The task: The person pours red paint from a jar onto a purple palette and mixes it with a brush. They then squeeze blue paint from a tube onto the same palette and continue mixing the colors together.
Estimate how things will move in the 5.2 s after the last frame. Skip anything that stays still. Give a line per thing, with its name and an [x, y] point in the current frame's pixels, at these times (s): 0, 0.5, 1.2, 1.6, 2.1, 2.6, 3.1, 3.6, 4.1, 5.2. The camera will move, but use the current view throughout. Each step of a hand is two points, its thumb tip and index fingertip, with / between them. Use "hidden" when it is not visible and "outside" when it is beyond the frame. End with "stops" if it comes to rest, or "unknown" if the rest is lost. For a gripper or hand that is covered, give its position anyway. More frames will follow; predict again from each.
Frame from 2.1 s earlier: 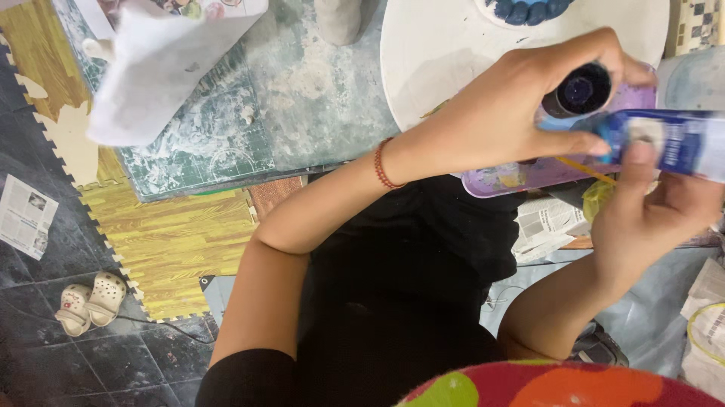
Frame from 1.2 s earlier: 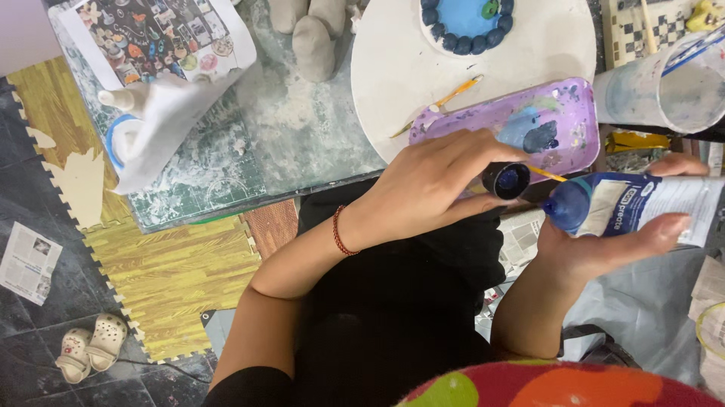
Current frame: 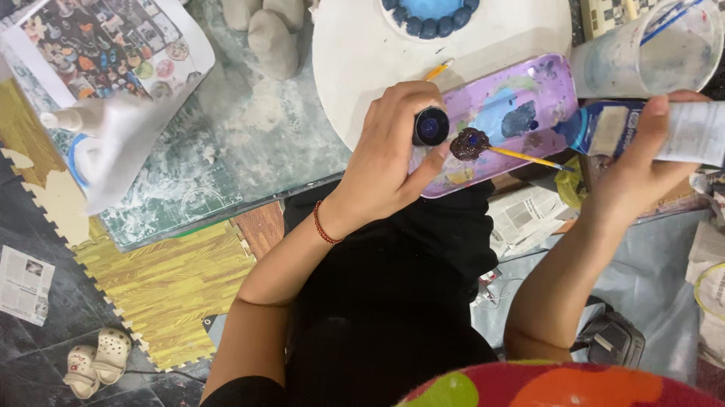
blue acrylic paint tube: [646, 131] [631, 129] [624, 130] [649, 156] [610, 202] [622, 190] [617, 185] [603, 181] [595, 180] [541, 175]
black tube cap: [429, 125] [430, 140] [431, 137] [440, 138] [489, 171] [495, 170] [491, 174] [481, 172] [491, 182] [459, 146]
left hand: [447, 149]/[440, 106] [444, 161]/[443, 123] [445, 158]/[444, 121] [449, 159]/[456, 113] [488, 195]/[521, 137] [506, 209]/[540, 141] [498, 206]/[539, 152] [501, 204]/[535, 149] [499, 211]/[552, 156] [480, 171]/[515, 127]
right hand: [660, 104]/[668, 100] [628, 102]/[648, 97] [609, 105]/[621, 104] [659, 130]/[684, 124] [600, 201]/[639, 167] [566, 237]/[620, 147] [553, 201]/[601, 147] [544, 193]/[594, 151] [628, 185]/[648, 151] [624, 170]/[634, 173]

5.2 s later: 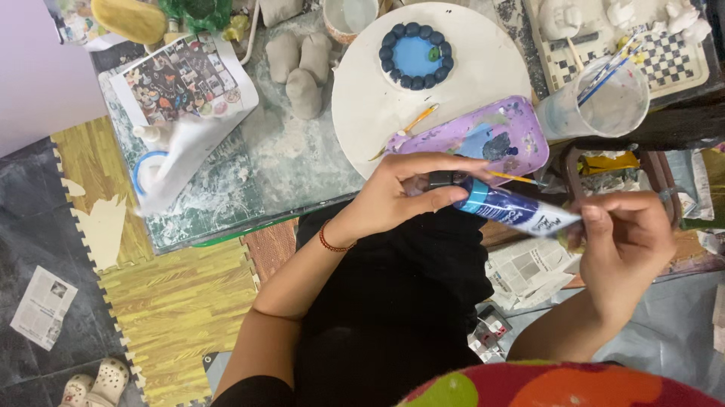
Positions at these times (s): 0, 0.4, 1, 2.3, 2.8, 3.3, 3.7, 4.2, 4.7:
blue acrylic paint tube: [519, 211] [513, 219] [527, 218] [451, 190] [476, 196] [488, 185] [471, 196] [465, 198] [474, 199]
black tube cap: [445, 182] [455, 177] [471, 169] [405, 132] [416, 170] [452, 124] hidden hidden hidden
left hand: [464, 202]/[486, 166] [467, 188]/[501, 150] [464, 176]/[485, 119] [391, 77]/[388, 104] [399, 109]/[397, 125] [417, 97]/[461, 101] [408, 118]/[414, 160] [416, 107]/[410, 147] [421, 125]/[420, 145]
right hand: [594, 211]/[604, 214] [597, 199]/[614, 210] [613, 227]/[628, 242] [458, 236]/[492, 214] [515, 215]/[489, 207] [512, 228]/[491, 214] [493, 209]/[470, 196] [489, 226]/[495, 194] [494, 252]/[505, 194]

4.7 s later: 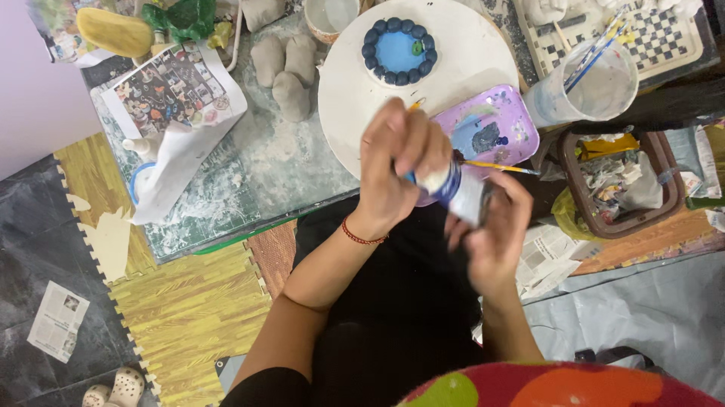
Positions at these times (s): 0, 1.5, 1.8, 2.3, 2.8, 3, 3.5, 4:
blue acrylic paint tube: [452, 188] [540, 7] [499, 14] [514, 42] stops
purple palette tray: [471, 137] [471, 137] [471, 137] [470, 137] [477, 135] [487, 139] [513, 149] [513, 154]
yellow paintbrush with gray end: [497, 166] [497, 166] [497, 166] [497, 166] [502, 169] [514, 181] [532, 222] [526, 225]
left hand: [396, 117]/[398, 138] [479, 155]/[467, 91] [469, 225]/[470, 113] [451, 199]/[445, 116] [456, 194]/[438, 121] [467, 201]/[445, 127] [477, 217]/[453, 141] [475, 220]/[452, 150]
right hand: [482, 239]/[492, 181] [568, 29]/[571, 57] [534, 34]/[538, 21] [609, 158]/[632, 147] [519, 169]/[534, 176] [534, 188]/[548, 188] [568, 242]/[565, 235] [559, 248]/[562, 236]

